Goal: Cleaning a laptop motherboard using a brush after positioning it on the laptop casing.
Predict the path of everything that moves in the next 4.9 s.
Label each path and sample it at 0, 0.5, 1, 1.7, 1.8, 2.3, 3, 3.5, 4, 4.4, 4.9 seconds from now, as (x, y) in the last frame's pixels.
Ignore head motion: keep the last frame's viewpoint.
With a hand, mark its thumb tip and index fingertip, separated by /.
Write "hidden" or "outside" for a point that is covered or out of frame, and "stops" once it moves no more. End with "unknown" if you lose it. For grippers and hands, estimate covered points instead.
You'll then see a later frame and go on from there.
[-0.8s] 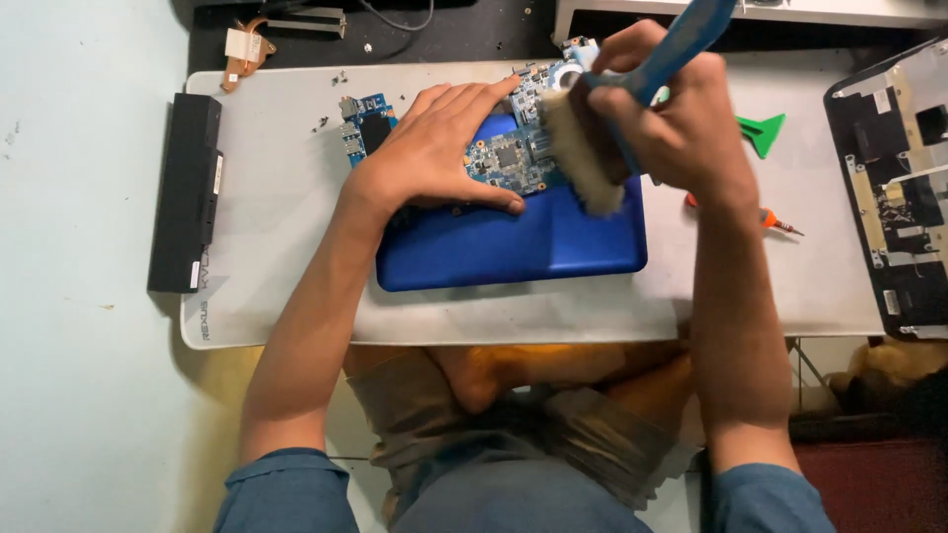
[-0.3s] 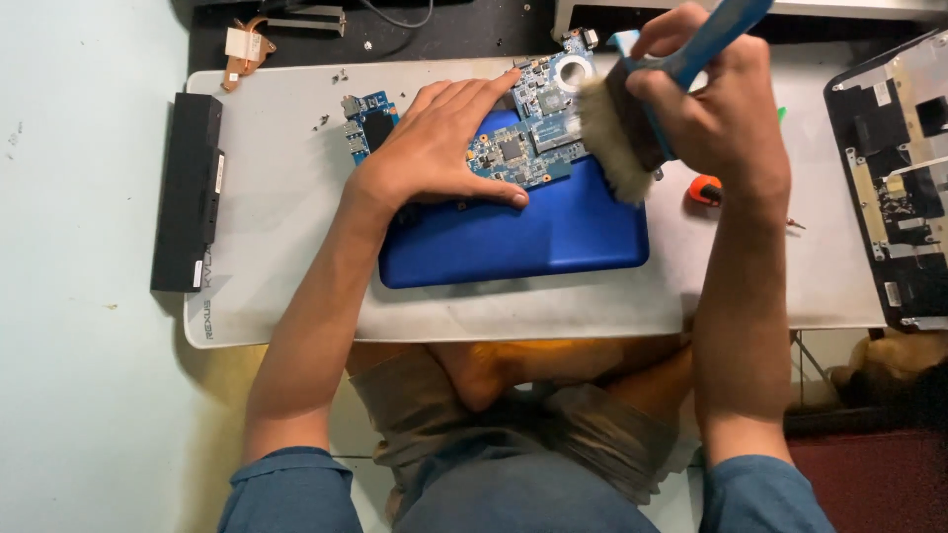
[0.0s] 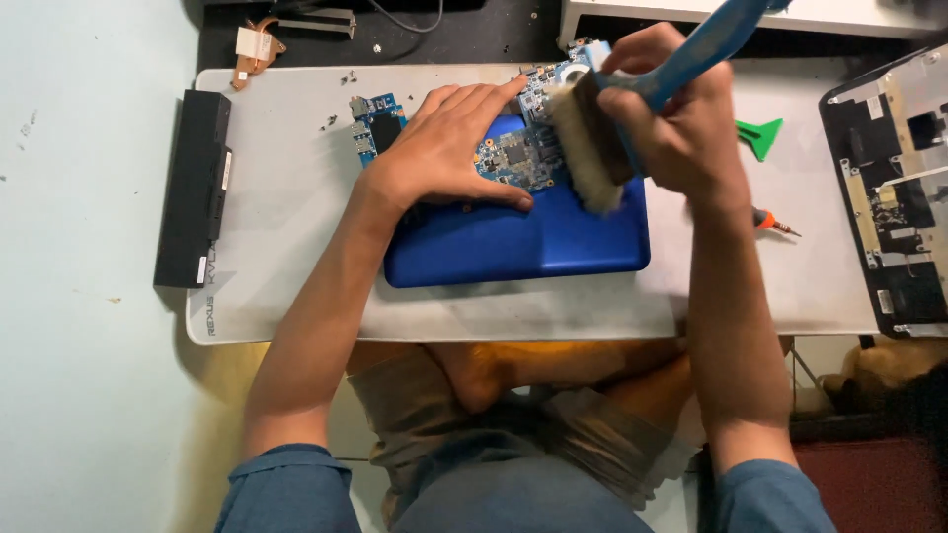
blue-handled paintbrush: (634, 98) (677, 90) (547, 138) (514, 160) (502, 176) (527, 142) (509, 150) (494, 171) (479, 144) (578, 109) (601, 102)
blue laptop motherboard: (505, 147) (508, 147) (503, 141) (512, 162) (516, 164) (517, 168) (517, 175) (510, 169) (519, 162) (515, 161) (523, 165)
left hand: (526, 210)/(523, 76) (530, 212)/(526, 74) (529, 199)/(524, 80) (475, 217)/(495, 135) (471, 217)/(485, 132) (478, 223)/(500, 111) (484, 224)/(487, 148) (479, 215)/(492, 126) (483, 212)/(487, 104) (486, 219)/(495, 111) (491, 224)/(504, 115)
right hand: (609, 99)/(608, 68) (655, 78)/(650, 48) (521, 158)/(512, 99) (508, 166)/(523, 136) (485, 184)/(493, 157) (521, 143)/(541, 104) (488, 145)/(499, 127) (491, 172)/(497, 144) (475, 147)/(485, 124) (549, 110)/(563, 106) (566, 93)/(584, 88)

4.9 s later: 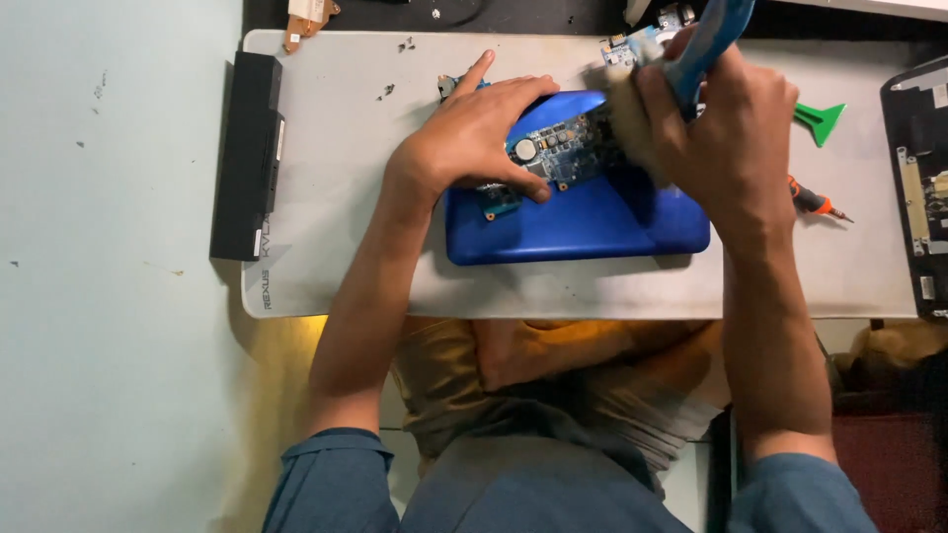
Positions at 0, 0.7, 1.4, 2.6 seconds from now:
blue-handled paintbrush: (674, 84) (667, 80) (596, 106) (687, 104)
right hand: (638, 73)/(657, 69) (642, 77)/(666, 82) (577, 94)/(589, 79) (654, 94)/(679, 78)

